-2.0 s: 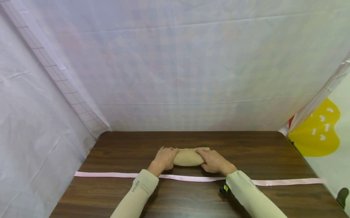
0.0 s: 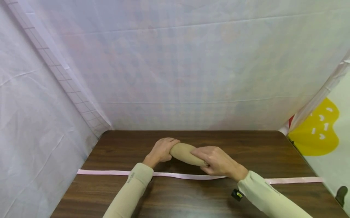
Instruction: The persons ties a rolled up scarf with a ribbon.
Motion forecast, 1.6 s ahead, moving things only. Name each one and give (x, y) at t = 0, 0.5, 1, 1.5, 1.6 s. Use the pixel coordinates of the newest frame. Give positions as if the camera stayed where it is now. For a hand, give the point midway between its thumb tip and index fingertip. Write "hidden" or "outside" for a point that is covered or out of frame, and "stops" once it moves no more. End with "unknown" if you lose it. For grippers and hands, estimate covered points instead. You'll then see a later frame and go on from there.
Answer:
left hand: (180, 147) (183, 147) (186, 146) (189, 145) (190, 145)
right hand: (200, 157) (196, 165) (194, 170) (194, 174) (194, 175)

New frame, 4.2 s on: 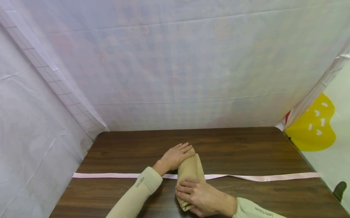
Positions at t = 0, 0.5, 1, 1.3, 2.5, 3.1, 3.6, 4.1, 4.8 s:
left hand: (194, 154) (194, 155) (194, 155) (194, 156) (193, 156) (186, 152) (178, 149) (171, 151) (160, 158)
right hand: (187, 198) (187, 200) (186, 203) (183, 206) (184, 210) (187, 195) (197, 175) (209, 162) (221, 159)

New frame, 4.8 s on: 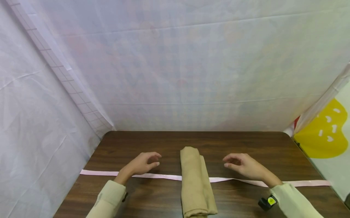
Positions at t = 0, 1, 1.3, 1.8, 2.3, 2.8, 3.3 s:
left hand: (165, 159) (162, 173) (161, 175) (161, 173) (162, 173) (165, 169) (169, 164)
right hand: (227, 162) (225, 179) (227, 178) (225, 179) (228, 177) (229, 173) (228, 167)

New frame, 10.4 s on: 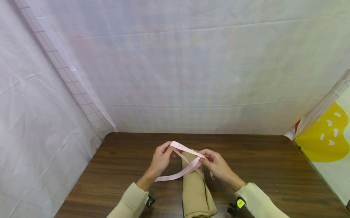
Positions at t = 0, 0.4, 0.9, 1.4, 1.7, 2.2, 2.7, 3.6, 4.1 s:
left hand: (182, 145) (173, 141) (165, 140) (156, 142) (152, 144) (147, 145) (144, 147) (140, 150) (137, 151)
right hand: (202, 156) (206, 159) (212, 159) (219, 155) (220, 152) (221, 152) (228, 148) (245, 149) (255, 151)

